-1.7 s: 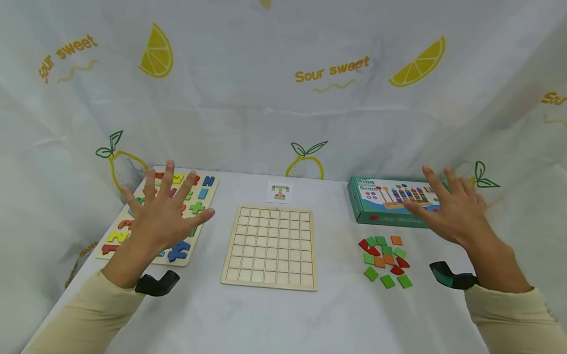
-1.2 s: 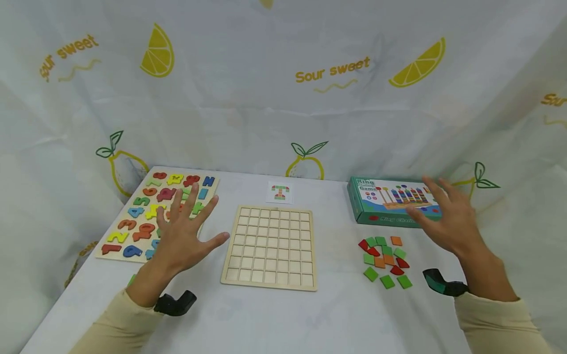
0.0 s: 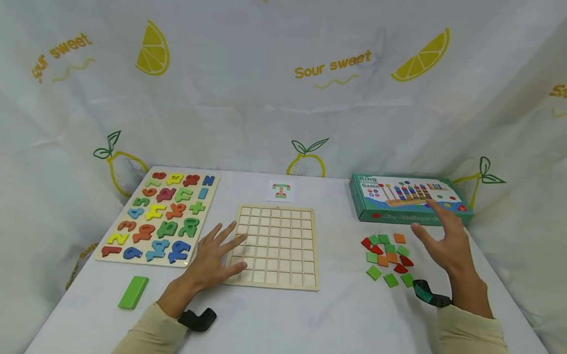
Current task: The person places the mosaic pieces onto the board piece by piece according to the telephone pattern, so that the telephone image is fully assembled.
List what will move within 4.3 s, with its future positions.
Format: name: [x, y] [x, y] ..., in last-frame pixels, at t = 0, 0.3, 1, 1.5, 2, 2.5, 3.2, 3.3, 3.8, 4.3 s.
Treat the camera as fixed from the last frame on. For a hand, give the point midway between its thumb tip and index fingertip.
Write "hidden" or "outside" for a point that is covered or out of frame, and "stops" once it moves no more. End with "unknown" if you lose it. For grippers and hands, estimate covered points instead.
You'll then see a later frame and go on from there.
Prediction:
green square tile: [403, 251] [403, 251] [403, 251] [403, 249] [402, 249] [406, 243] [388, 222] [382, 219] [343, 214] [314, 215]
left hand: [252, 251] [253, 259] [254, 264] unknown
right hand: [430, 213] [430, 219] [416, 238] [409, 251] [408, 252] [410, 244] [390, 224] [385, 222] [346, 216] [317, 216]

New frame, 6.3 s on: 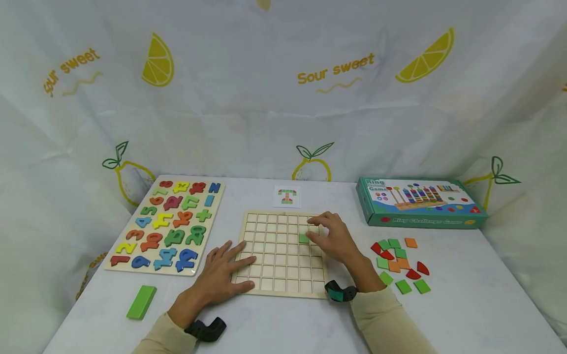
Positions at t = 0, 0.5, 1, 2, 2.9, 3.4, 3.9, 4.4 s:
red quarter-circle tile: [423, 268] [423, 268] [423, 268] [423, 268] [422, 262] [428, 247] [404, 227] [349, 215]
right hand: [313, 229] [346, 221] [392, 225] [426, 264] [427, 265] [430, 246] [408, 229] [355, 217]

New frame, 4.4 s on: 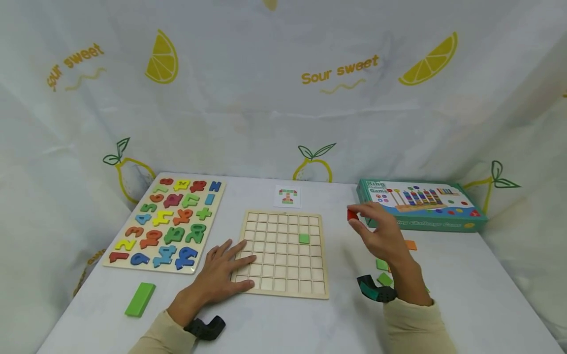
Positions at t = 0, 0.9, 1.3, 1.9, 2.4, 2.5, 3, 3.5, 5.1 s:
red quarter-circle tile: [352, 214] [310, 219] [305, 226] stops
right hand: [356, 217] [313, 221] [308, 226] [306, 228] [322, 219] [327, 216] [368, 217] [406, 228] [409, 252]

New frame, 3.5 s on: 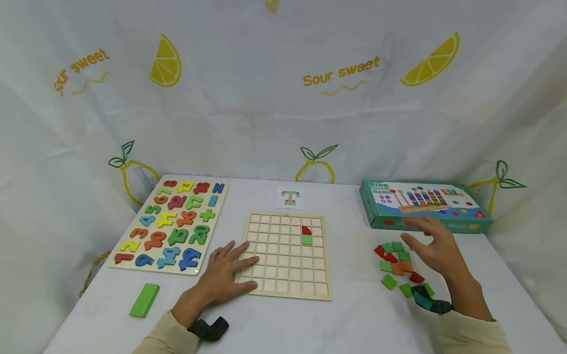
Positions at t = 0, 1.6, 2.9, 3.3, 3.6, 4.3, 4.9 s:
green square tile: [404, 256] [408, 254] [364, 216] [331, 210] [313, 213] [297, 226] [295, 229]
right hand: [409, 229] [412, 253] [369, 217] [337, 211] [317, 213] [302, 225] [299, 229]

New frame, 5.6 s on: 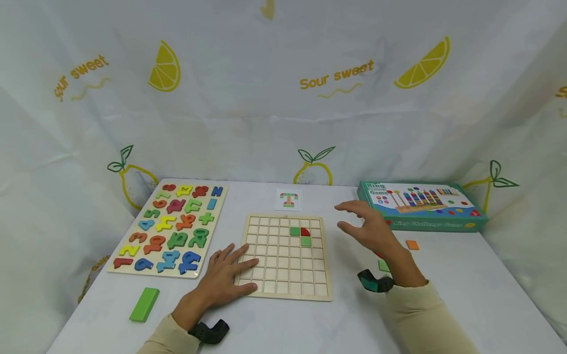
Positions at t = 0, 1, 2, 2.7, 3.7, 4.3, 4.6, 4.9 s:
green square tile: [395, 245] [395, 245] [400, 235] [374, 216] [296, 215] [284, 229] stops
right hand: [343, 217] [402, 239] [406, 237] [381, 219] [302, 217] [289, 229] [289, 230] [297, 224]

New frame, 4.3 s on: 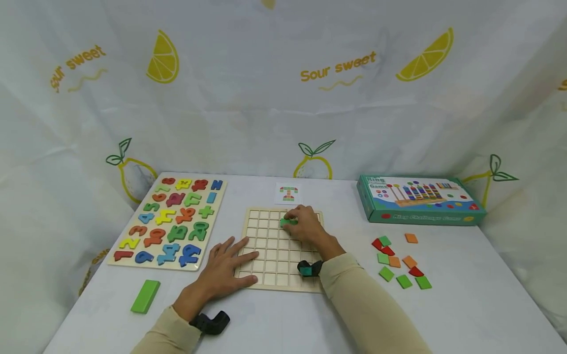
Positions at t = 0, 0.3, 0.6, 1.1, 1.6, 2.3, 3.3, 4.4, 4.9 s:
green square tile: [384, 241] [384, 241] [384, 241] [384, 241] [384, 241] [384, 241] [389, 229] [312, 204] [282, 213]
right hand: [289, 223] [289, 224] [297, 218] [338, 211] [384, 219] [394, 237] [396, 231] [319, 206] [287, 214]

